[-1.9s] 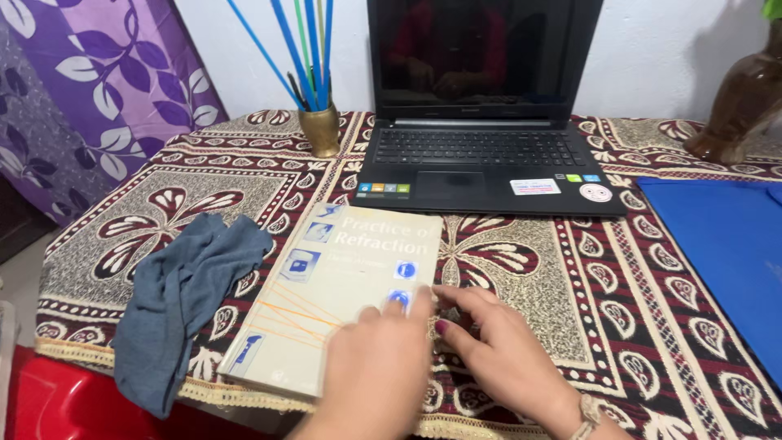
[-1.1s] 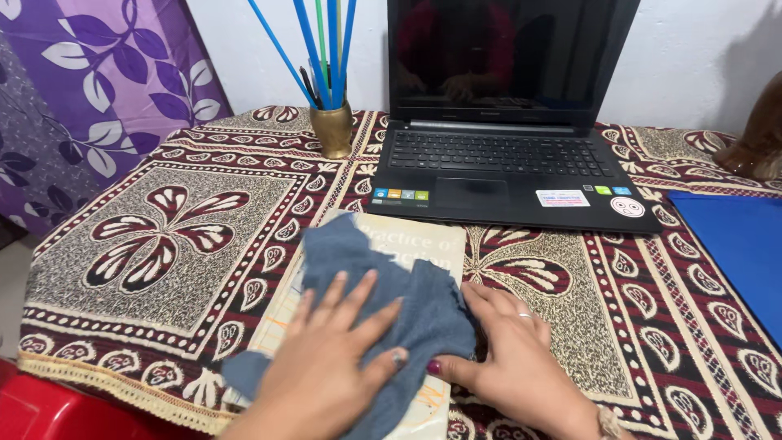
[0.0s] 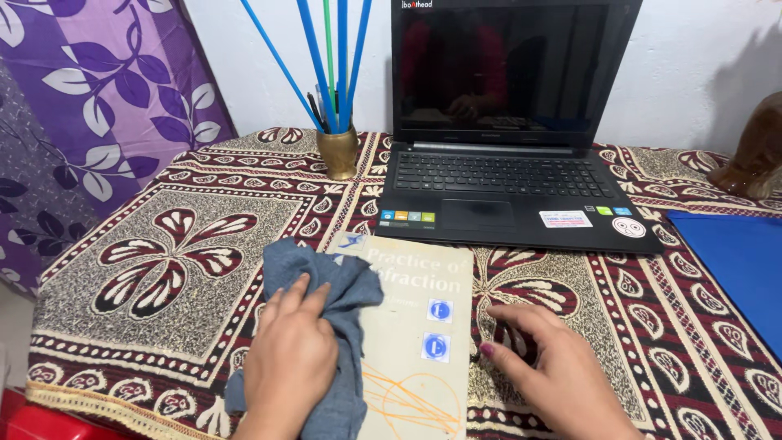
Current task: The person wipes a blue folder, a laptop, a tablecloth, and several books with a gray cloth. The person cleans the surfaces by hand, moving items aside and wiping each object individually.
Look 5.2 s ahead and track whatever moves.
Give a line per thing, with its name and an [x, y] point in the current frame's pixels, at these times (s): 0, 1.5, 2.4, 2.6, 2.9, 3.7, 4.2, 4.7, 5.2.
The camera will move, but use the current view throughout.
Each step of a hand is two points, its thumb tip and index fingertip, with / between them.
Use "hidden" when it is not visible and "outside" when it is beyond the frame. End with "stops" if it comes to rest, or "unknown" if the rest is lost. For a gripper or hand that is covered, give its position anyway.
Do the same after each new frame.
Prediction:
gray-blue cloth: [320, 324] [439, 358] [440, 325] [456, 301] [451, 306] [229, 392] [552, 301] [553, 275] [553, 275]
left hand: [321, 318]/[321, 283] [466, 407]/[456, 341] [463, 356]/[443, 293] [470, 292]/[452, 241] [468, 304]/[459, 252] [171, 348]/[181, 282] [476, 233]/[462, 193] [446, 267]/[449, 263] [333, 272]/[342, 264]
right hand: [484, 349]/[494, 309] [527, 339]/[514, 287] [535, 336]/[520, 282] [548, 336]/[538, 282] [550, 337]/[534, 281] [501, 343]/[498, 308] [589, 293]/[618, 243] [608, 298]/[674, 231] [609, 305]/[661, 241]

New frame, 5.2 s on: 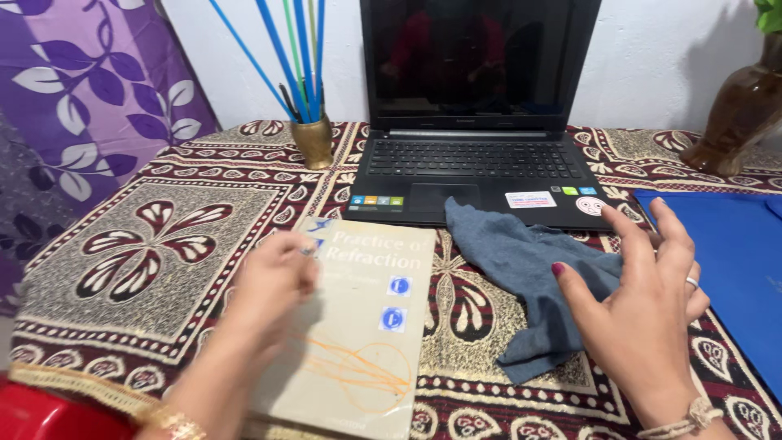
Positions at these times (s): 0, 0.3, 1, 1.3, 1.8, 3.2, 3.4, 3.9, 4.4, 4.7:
beige book titled Practice of Refraction: [340, 320] [340, 320] [340, 320] [340, 320] [335, 318] [110, 227] [131, 234] [116, 237] stops
left hand: [308, 256]/[316, 248] [147, 375]/[162, 377] outside outside [247, 349]/[224, 325] [45, 291]/[50, 286] [54, 276]/[39, 275] [150, 272]/[66, 268] [177, 289]/[125, 255] [176, 288]/[130, 265]
right hand: [562, 278]/[608, 215] [541, 287]/[582, 228] [471, 315]/[489, 257] [470, 312]/[489, 257] [453, 328]/[460, 291] [386, 310]/[384, 282] [386, 321]/[381, 283] [389, 327]/[387, 287] [379, 327]/[377, 284] [379, 329]/[380, 286]

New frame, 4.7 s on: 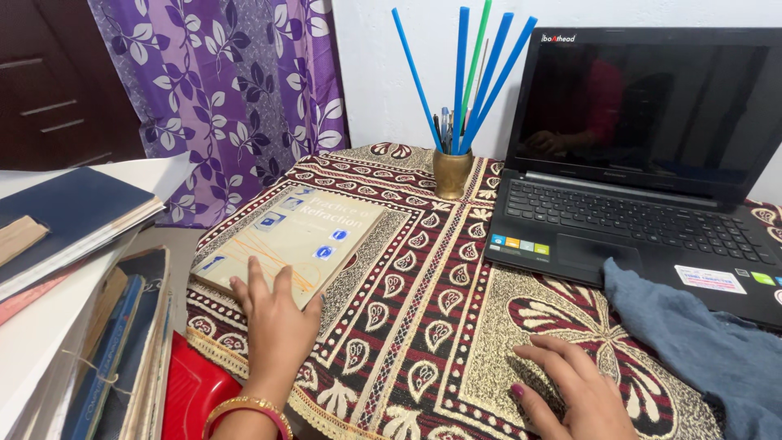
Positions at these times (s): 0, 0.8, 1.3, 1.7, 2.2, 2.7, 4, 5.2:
gray-blue cloth: [696, 342] [696, 342] [696, 342] [696, 342] [696, 342] [696, 342] [696, 342] [434, 292]
small thick dark book: [18, 238] [18, 238] [18, 238] [18, 238] [18, 238] outside [429, 185] [599, 352]
left hand: [321, 299]/[286, 268] [315, 295]/[304, 269] [315, 296]/[303, 271] [319, 315]/[302, 271] [234, 307]/[234, 163] [37, 290]/outside [367, 89]/outside [493, 312]/[460, 285]
right hand: [518, 394]/[520, 345] [519, 390]/[517, 348] [524, 391]/[521, 348] [564, 383]/[568, 333] [552, 432]/[553, 344] outside/[493, 350] [641, 421]/[644, 361] [612, 421]/[639, 313]

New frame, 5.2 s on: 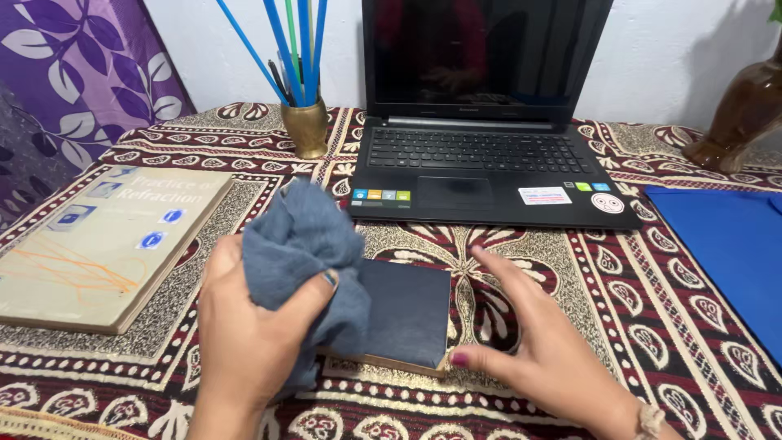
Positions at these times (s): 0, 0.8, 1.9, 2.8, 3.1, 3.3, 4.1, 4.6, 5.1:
gray-blue cloth: [305, 263] [359, 263] [254, 301] [224, 307] [224, 307] [224, 307] [278, 228] [293, 241] [298, 304]
small thick dark book: [389, 312] [389, 312] [389, 312] [384, 270] [415, 271] [365, 269] [390, 273] [394, 281] [395, 282]
left hand: [332, 277]/[299, 254] [379, 276]/[351, 256] [282, 284]/[198, 218] [340, 269]/[339, 208] [397, 266]/[431, 225] [344, 258]/[349, 206] [314, 276]/[311, 218] [335, 264]/[350, 201] [308, 276]/[298, 208]
right hand: [455, 353]/[475, 244] [440, 369]/[452, 270] [446, 321]/[454, 274] [439, 329]/[473, 262] [453, 313]/[464, 244] [431, 316]/[443, 241] [442, 304]/[464, 265] [441, 316]/[459, 266] [447, 311]/[467, 268]

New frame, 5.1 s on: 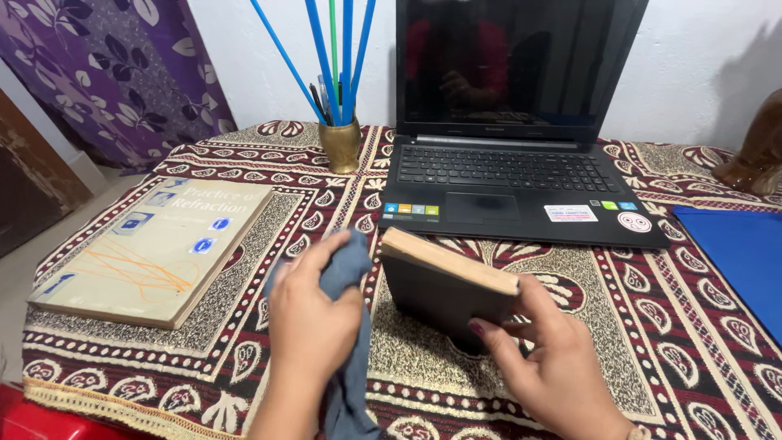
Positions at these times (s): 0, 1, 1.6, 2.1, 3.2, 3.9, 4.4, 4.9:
gray-blue cloth: [345, 312] [429, 279] [360, 337] [391, 254] [349, 301] stops
small thick dark book: [447, 293] [475, 303] [438, 283] [492, 289] [495, 280] [736, 288] outside outside
left hand: [352, 286]/[345, 221] [460, 332]/[481, 267] [369, 296]/[357, 236] [472, 297]/[478, 230] [426, 294]/[413, 225] [695, 369]/[647, 290] outside outside
right hand: [483, 325]/[502, 284] [504, 317]/[505, 283] [507, 319]/[508, 286] [500, 325]/[516, 275] [511, 315]/[517, 287] outside/[773, 282] outside outside

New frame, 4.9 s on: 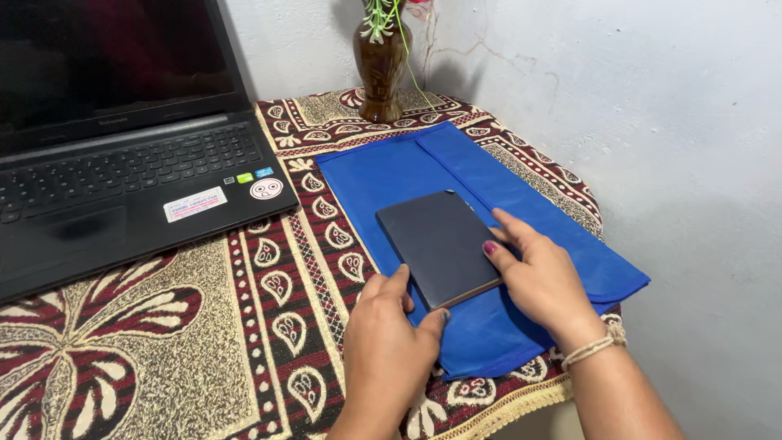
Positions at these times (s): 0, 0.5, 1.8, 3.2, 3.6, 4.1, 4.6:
gray-blue cloth: outside outside outside outside outside outside [37, 380]
small thick dark book: [442, 247] [422, 229] stops
navy notebook with white emblem: hidden hidden hidden hidden [124, 349] [206, 344] [179, 341]
left hand: [444, 316]/[399, 264] [345, 329]/[316, 280] unknown
right hand: [490, 246]/[498, 207] [428, 215]/[445, 171] unknown

